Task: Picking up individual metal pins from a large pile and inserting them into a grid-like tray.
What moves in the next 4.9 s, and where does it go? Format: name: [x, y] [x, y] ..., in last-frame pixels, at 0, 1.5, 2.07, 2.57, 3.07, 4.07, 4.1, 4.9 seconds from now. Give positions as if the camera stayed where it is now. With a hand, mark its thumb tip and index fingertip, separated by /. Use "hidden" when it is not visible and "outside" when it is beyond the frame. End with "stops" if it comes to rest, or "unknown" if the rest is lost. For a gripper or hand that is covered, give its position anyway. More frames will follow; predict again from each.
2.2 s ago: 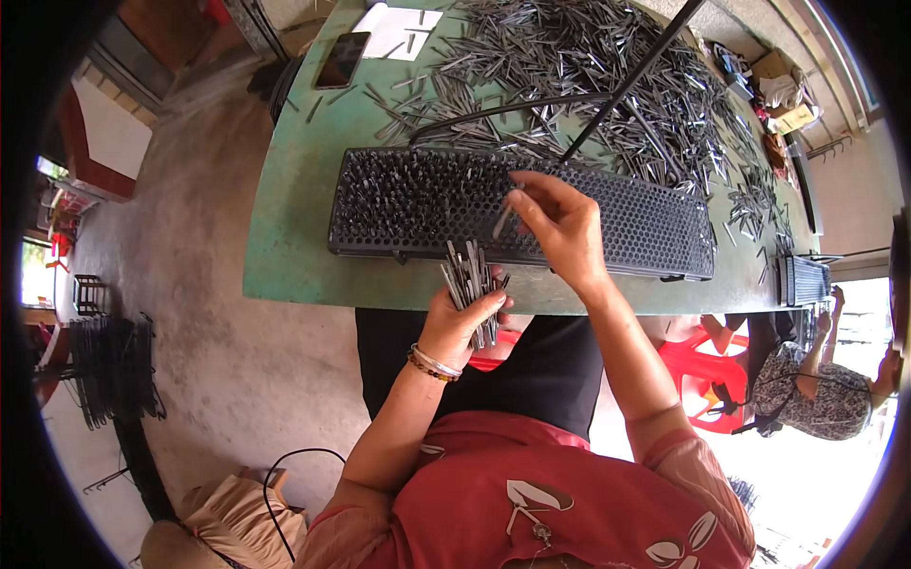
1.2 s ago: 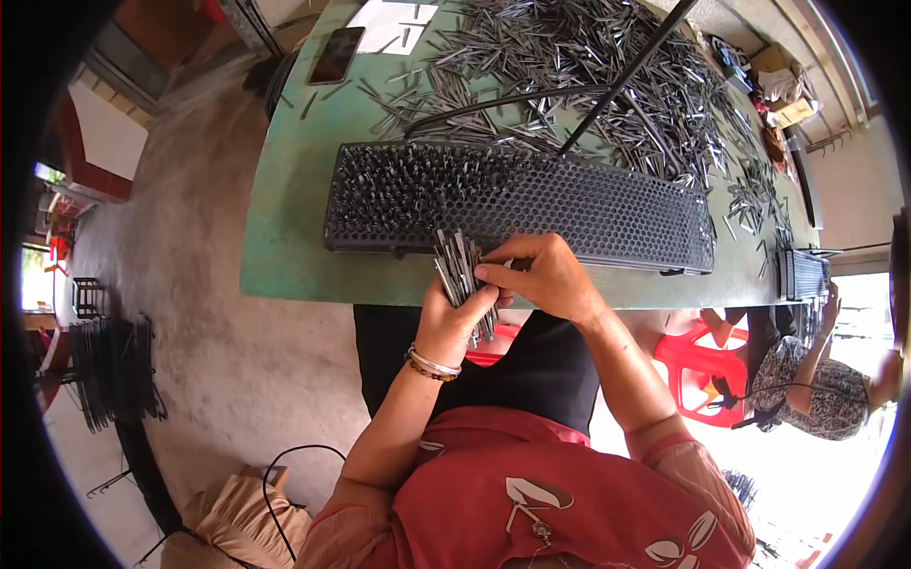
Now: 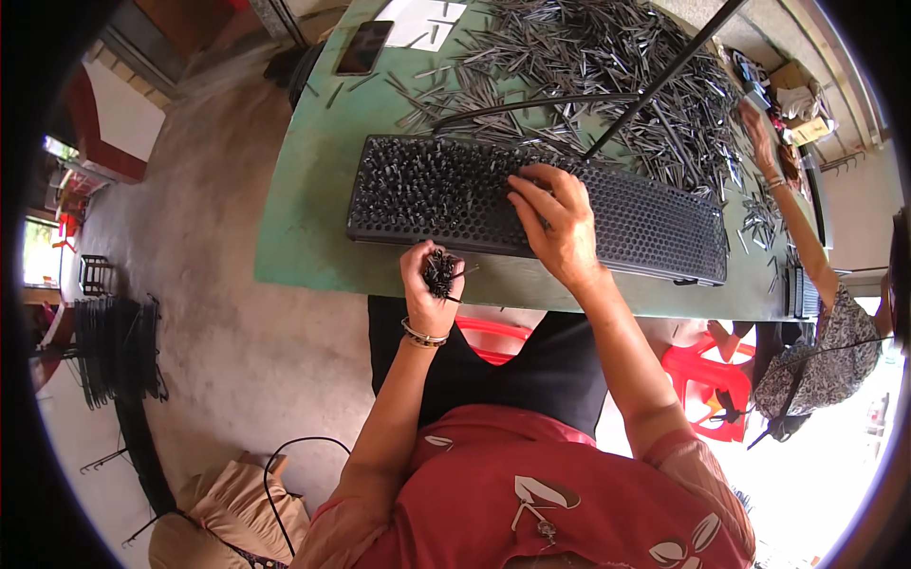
bundle of metal pins: [440, 272] [493, 305] [485, 302] [483, 302] [484, 293] [478, 292] [478, 292] [494, 290]
left hand: [454, 265]/[428, 244] [510, 304]/[516, 295] [506, 304]/[511, 282] [502, 301]/[509, 275] [510, 297]/[509, 274] [498, 294]/[501, 272] [498, 295]/[502, 272] [510, 294]/[517, 276]
right hand: [516, 202]/[516, 182] [476, 187]/[480, 165] [473, 189]/[478, 168] [478, 199]/[481, 179] [504, 266]/[502, 267] [482, 191]/[485, 178] [484, 192]/[487, 179] [514, 177]/[518, 170]

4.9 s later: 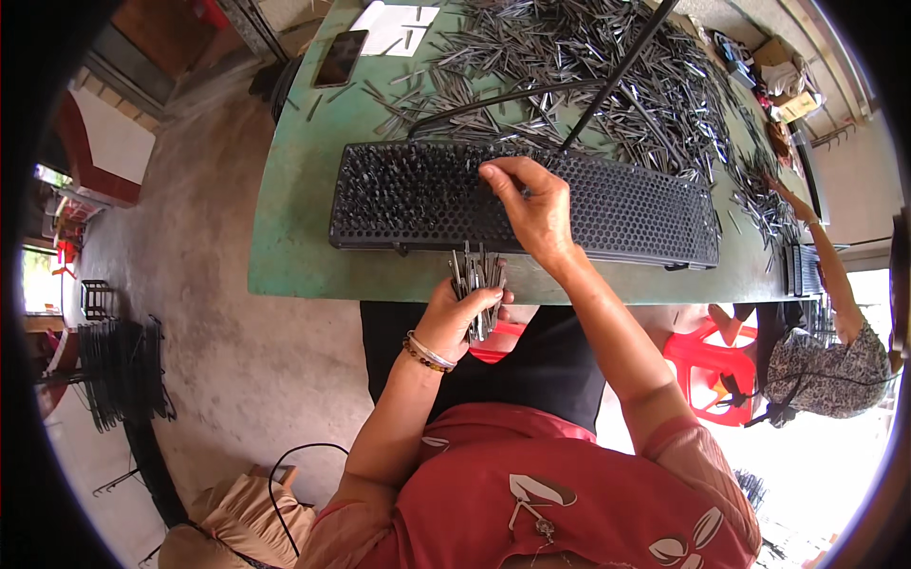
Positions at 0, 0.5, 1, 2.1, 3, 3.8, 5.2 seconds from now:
bundle of metal pins: [478, 287] [466, 289] [461, 285] [470, 290] [459, 287] [447, 286] [452, 291]
left hand: [494, 291]/[500, 272] [487, 288]/[489, 270] [481, 280]/[483, 263] [492, 285]/[490, 269] [481, 286]/[480, 263] [469, 276]/[470, 262] [474, 285]/[474, 274]
right hand: [489, 173]/[493, 166] [471, 195]/[474, 183] [489, 255]/[489, 257] [494, 187]/[498, 176] [491, 227]/[490, 219] [481, 239]/[481, 241] [464, 196]/[460, 179]

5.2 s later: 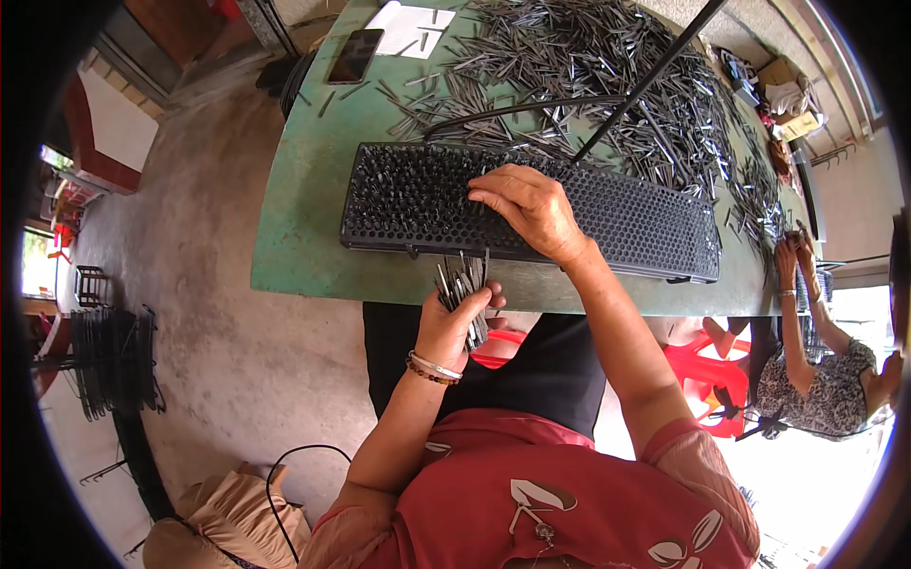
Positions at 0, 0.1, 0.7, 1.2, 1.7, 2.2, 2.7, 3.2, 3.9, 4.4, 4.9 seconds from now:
left hand: [485, 291]/[485, 280] [485, 291]/[485, 279] [487, 294]/[486, 281] [487, 294]/[486, 280] [486, 286]/[489, 270] [479, 287]/[482, 277] [472, 286]/[474, 273] [479, 281]/[484, 268] [469, 282]/[473, 271] [476, 282]/[478, 276] [481, 285]/[480, 272]
right hand: [481, 202]/[478, 185] [481, 200]/[479, 184] [472, 201]/[475, 186] [478, 207]/[480, 193] [485, 255]/[487, 251] [470, 202]/[470, 179] [457, 213]/[457, 192] [492, 233]/[490, 233] [482, 200]/[488, 187] [483, 241]/[485, 232] [487, 200]/[492, 189]

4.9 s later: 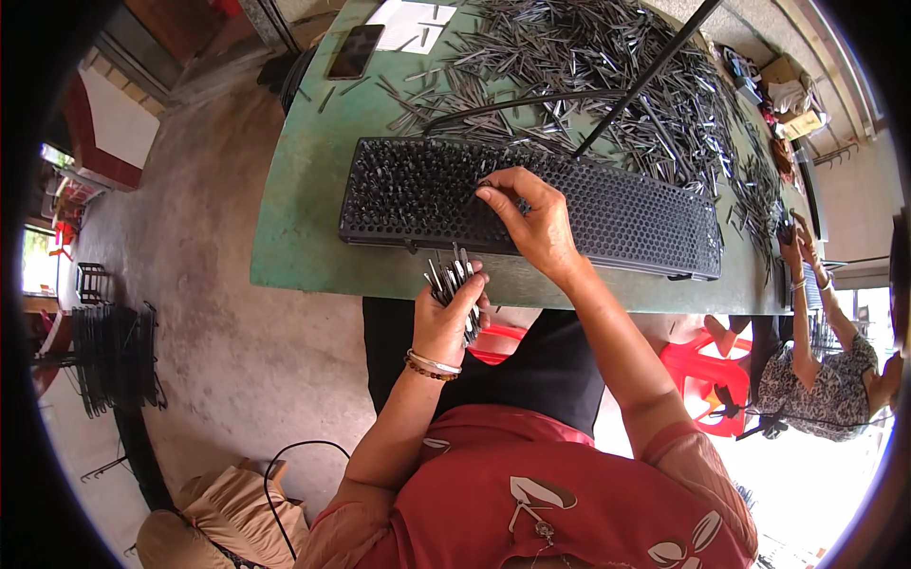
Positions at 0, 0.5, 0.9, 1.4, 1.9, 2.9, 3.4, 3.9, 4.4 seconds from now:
left hand: [479, 280]/[478, 267] [479, 282]/[478, 270] [481, 283]/[483, 270] [487, 289]/[491, 268] [489, 290]/[495, 273] [482, 290]/[488, 277] [457, 279]/[466, 262] [460, 281]/[464, 263] [488, 302]/[460, 257]
right hand: [485, 195]/[490, 183] [479, 206]/[484, 191] [478, 209]/[481, 195] [485, 198]/[486, 182] [490, 198]/[496, 176] [481, 225]/[480, 228] [492, 213]/[491, 213] [483, 335]/[472, 317] [489, 289]/[484, 291]

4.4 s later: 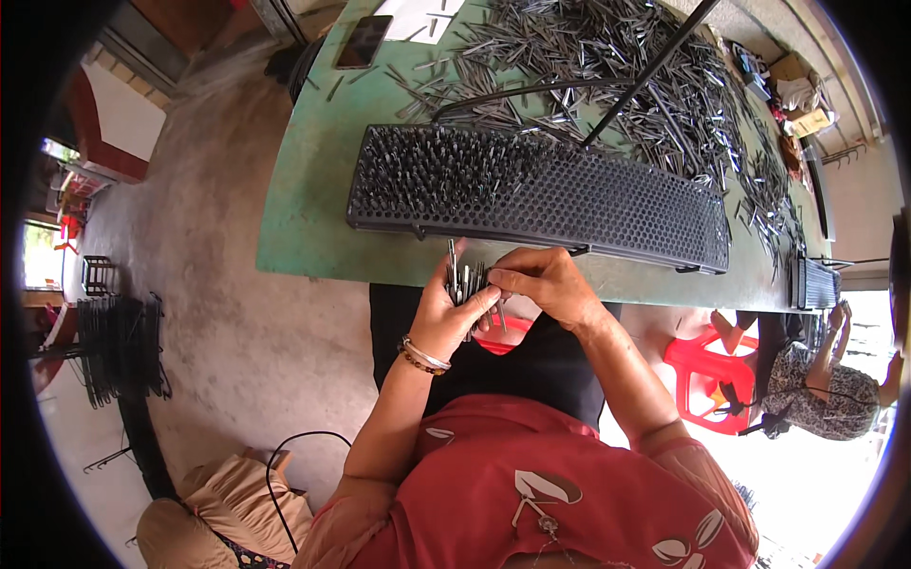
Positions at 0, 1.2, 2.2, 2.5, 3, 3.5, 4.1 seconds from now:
bundle of metal pins: [467, 289] [456, 291] [486, 295] [483, 292] [485, 292] [477, 291] [470, 287]
left hand: [496, 288]/[468, 244] [477, 287]/[480, 266] [507, 295]/[512, 288] [502, 295]/[508, 287] [505, 292]/[511, 283] [495, 290]/[501, 282] [490, 284]/[496, 271]
right hand: [497, 276]/[492, 278] [474, 198]/[471, 184] [492, 191]/[491, 177] [478, 210]/[481, 191] [498, 198]/[496, 190] [466, 199]/[462, 180] [467, 209]/[458, 188]

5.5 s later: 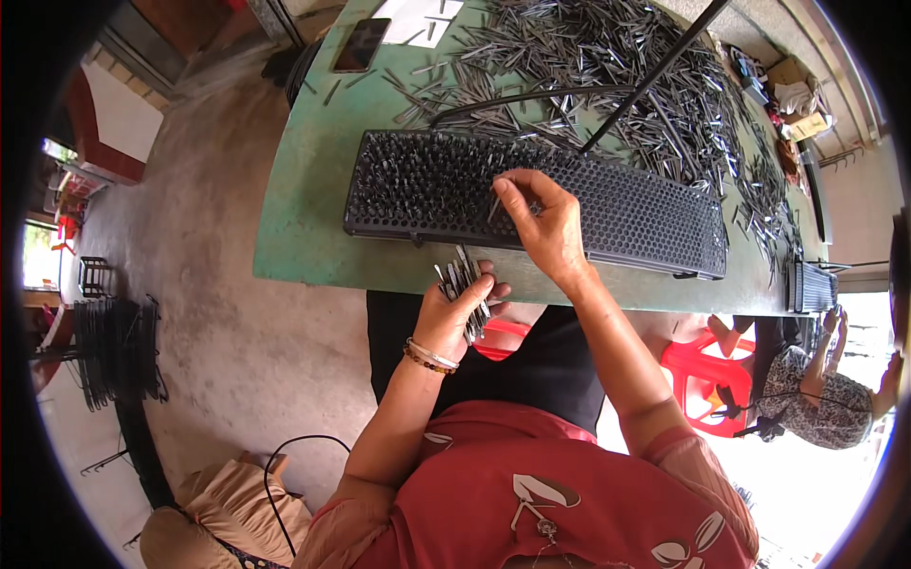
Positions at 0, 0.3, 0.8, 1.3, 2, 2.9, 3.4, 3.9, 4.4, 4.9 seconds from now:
bundle of metal pins: [464, 290] [464, 295] [467, 296] [473, 301] [475, 299] [454, 292] [464, 298] [468, 299] [490, 295] [510, 297]
thin metal pin: hidden hidden hidden hidden [478, 247] [465, 242] [484, 255] [490, 261] [510, 255] hidden
left hand: [486, 280]/[489, 269] [486, 284]/[489, 269] [489, 288]/[493, 271] [492, 293]/[501, 276] [498, 292]/[507, 276] [456, 262]/[470, 264] [474, 275]/[487, 277] [481, 279]/[493, 281] [505, 273]/[518, 272] [528, 282]/[533, 288]
right hand: [505, 187]/[506, 183] [487, 203]/[491, 192] [484, 218]/[484, 200] [487, 220]/[490, 203] [509, 189]/[512, 180] [494, 211]/[494, 193] [493, 213]/[493, 195] [493, 221]/[492, 201] [526, 238]/[519, 225] [516, 185]/[516, 168]

